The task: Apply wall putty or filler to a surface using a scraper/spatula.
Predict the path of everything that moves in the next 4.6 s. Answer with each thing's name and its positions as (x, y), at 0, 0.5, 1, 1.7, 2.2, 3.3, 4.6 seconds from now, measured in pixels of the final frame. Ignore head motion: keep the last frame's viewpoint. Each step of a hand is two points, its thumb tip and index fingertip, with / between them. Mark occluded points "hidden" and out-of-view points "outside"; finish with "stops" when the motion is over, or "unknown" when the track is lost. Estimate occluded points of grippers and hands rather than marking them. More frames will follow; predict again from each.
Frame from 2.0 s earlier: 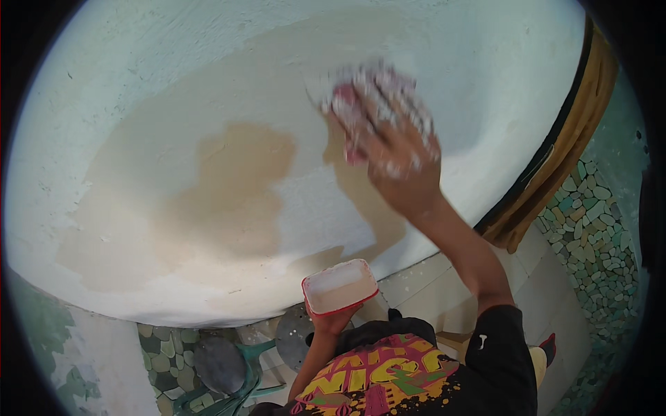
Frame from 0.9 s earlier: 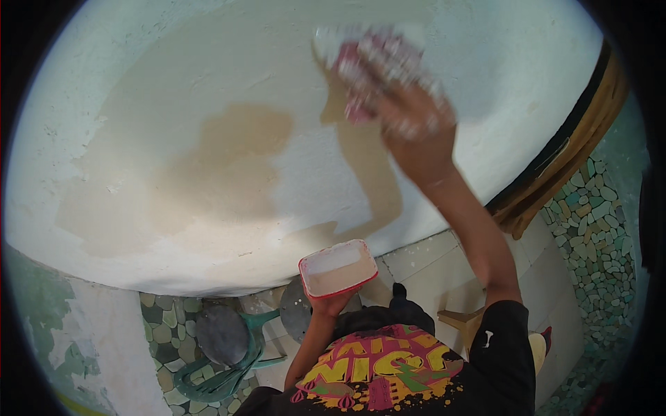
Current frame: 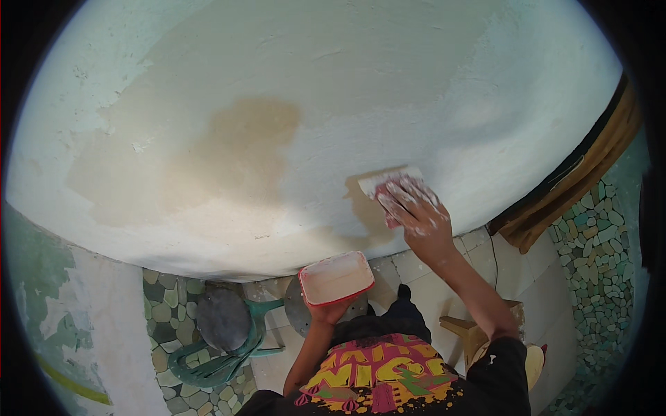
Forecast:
red-handled putty scraper: (391, 190) (453, 233) (446, 241) (451, 257) (457, 239) (440, 219) (553, 114)
red rectangular putty tub: (336, 279) (383, 265) (421, 258) (441, 259) (444, 252) (405, 246) (417, 218)
left hand: (304, 278)/(331, 260) (343, 256)/(372, 242) (381, 251)/(407, 237) (406, 251)/(428, 236) (408, 244)/(432, 229) (374, 235)/(399, 222) (380, 213)/(410, 199)
right hand: (408, 213)/(388, 197) (456, 239)/(457, 232) (458, 248)/(451, 238) (463, 259)/(448, 252) (468, 240)/(458, 229) (453, 218)/(457, 210) (540, 118)/(553, 111)

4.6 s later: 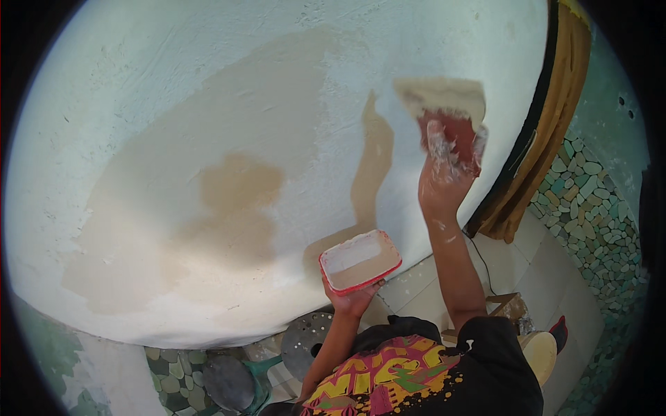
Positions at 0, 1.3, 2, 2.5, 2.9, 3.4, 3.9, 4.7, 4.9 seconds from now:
red-handled putty scraper: (445, 119) (368, 60) (359, 86) (340, 78) (356, 118) (351, 139) (352, 150) (395, 77) (397, 77)
red rectangular putty tub: (360, 262) (368, 266) (374, 271) (370, 274) (366, 276) (362, 279) (357, 282) stops
left hand: (323, 267)/(349, 246) (333, 272)/(358, 251) (335, 277)/(362, 254) (333, 281)/(358, 258) (331, 281)/(355, 259) unknown
right hand: (431, 131)/(445, 116) (368, 92)/(364, 61) (363, 118)/(355, 89) (340, 111)/(330, 84) (361, 142)/(352, 112) (356, 158)/(349, 128) (367, 162)/(345, 138) (396, 96)/(389, 78) (397, 92)/(392, 78)

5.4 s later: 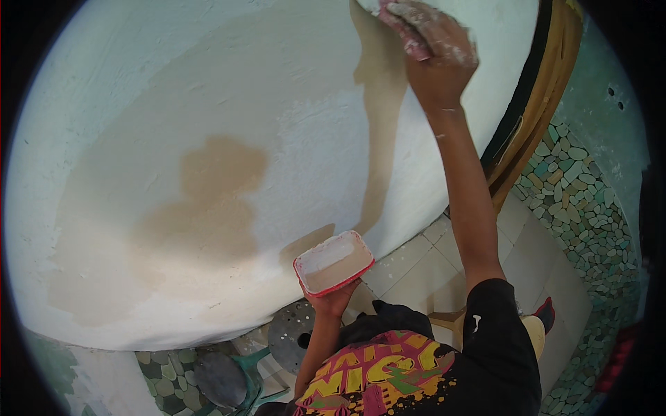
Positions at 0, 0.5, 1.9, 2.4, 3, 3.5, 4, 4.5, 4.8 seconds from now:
red-handled putty scraper: (398, 17) (416, 31) (359, 32) (358, 36) (320, 42) (363, 198) (387, 239) (349, 289) (346, 300)
red rectangular putty tub: (333, 263) (341, 255) (363, 246) (363, 244) (355, 251) (348, 268) (351, 281) (357, 286) (358, 292)
left hand: (301, 269)/(323, 247) (307, 261)/(331, 238) (328, 252)/(352, 231) (326, 254)/(353, 230) (317, 265)/(342, 237) (314, 274)/(337, 249) (317, 283)/(338, 261) (315, 289)/(343, 266) (314, 294)/(340, 271)
right hand: (411, 33)/(400, 13) (416, 48)/(415, 29) (371, 47)/(368, 23) (360, 45)/(357, 18) (353, 77)/(322, 39) (382, 214)/(364, 192) (394, 243)/(394, 234) (370, 293)/(354, 284) (368, 303)/(347, 293)

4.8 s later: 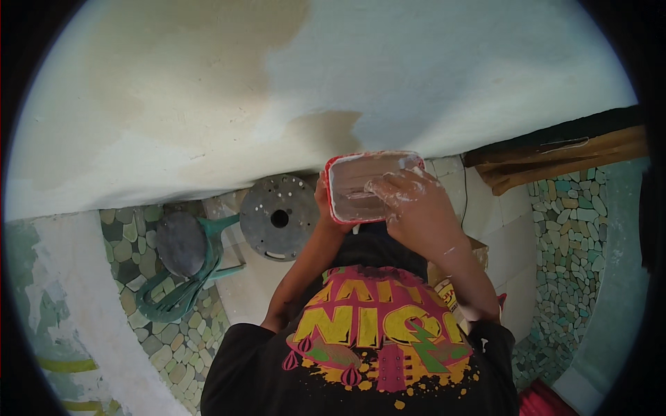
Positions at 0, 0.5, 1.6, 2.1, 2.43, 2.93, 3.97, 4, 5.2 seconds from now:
red-handled putty scraper: (368, 192) (372, 188) (467, 88) (504, 54) (483, 10) outside (455, 46) (460, 37) (437, 36)
red rectangular putty tub: (370, 187) (370, 187) (339, 151) (323, 167) (323, 171) (327, 171) (338, 167) (339, 166) (337, 155)
left hand: (322, 169)/(360, 156) (319, 171)/(354, 158) (299, 144)/(333, 124) (283, 164)/(318, 144) (280, 166)/(319, 148) (287, 162)/(324, 147) (294, 159)/(331, 143) (295, 159)/(331, 142) (295, 150)/(329, 132)
right hand: (392, 207)/(374, 184) (388, 192)/(373, 167) (464, 104)/(468, 85) (503, 72)/(506, 56) (448, 20)/(471, 1) outside (433, 81)/(448, 47) (436, 71)/(452, 38) (442, 65)/(439, 25)

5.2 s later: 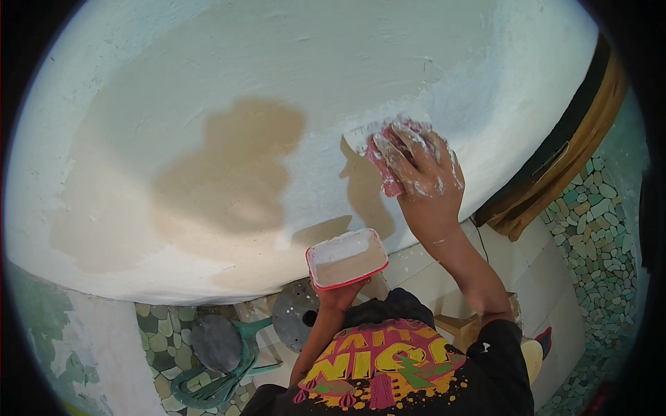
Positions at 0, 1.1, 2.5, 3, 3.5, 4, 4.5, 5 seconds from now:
red-handled putty scraper: (386, 147) (439, 121) (404, 100) (429, 79) (395, 99) (375, 131) (372, 142) (351, 155)
red rectangular putty tub: (347, 259) (356, 253) (366, 245) (377, 249) (380, 252) (371, 256) (370, 262) (360, 268)
left hand: (311, 261)/(336, 241) (325, 251)/(349, 234) (332, 244)/(362, 227) (342, 252)/(371, 232) (348, 256)/(374, 236) (337, 261)/(366, 240) (333, 263)/(364, 243) (324, 269)/(354, 250)
right hand: (398, 168)/(384, 138) (440, 136)/(439, 110) (405, 137)/(396, 98) (426, 117)/(423, 80) (413, 151)/(393, 100) (393, 168)/(375, 129) (382, 171)/(369, 133) (361, 181)/(346, 147)

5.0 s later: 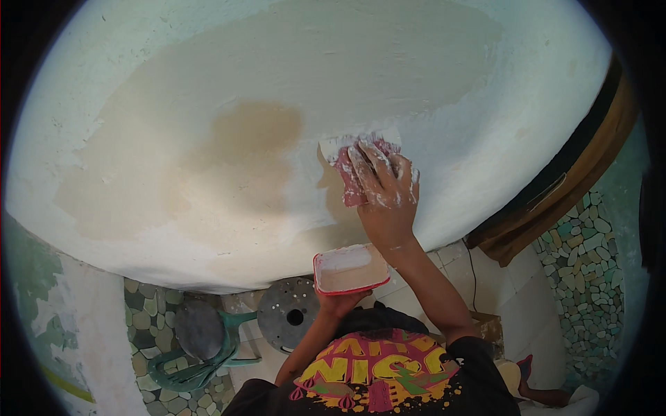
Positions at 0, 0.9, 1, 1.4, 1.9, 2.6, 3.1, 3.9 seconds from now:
red-handled putty scraper: (358, 158) (423, 111) (414, 131) (452, 112) (470, 122) (447, 126) (526, 128) (454, 110)
red rectangular putty tub: (351, 269) (351, 276) (352, 274) (370, 264) (382, 262) (376, 271) (381, 267) (403, 259)
left hand: (316, 265)/(347, 251) (318, 271)/(347, 258) (317, 270)/(350, 257) (338, 263)/(369, 248) (347, 263)/(379, 246) (346, 271)/(373, 255) (349, 265)/(377, 250) (371, 260)/(398, 243)
right hand: (364, 183)/(355, 150) (412, 135)/(417, 108) (409, 151)/(411, 127) (438, 140)/(446, 113) (461, 139)/(464, 124) (455, 126)/(445, 124) (511, 136)/(515, 115) (451, 145)/(444, 110)

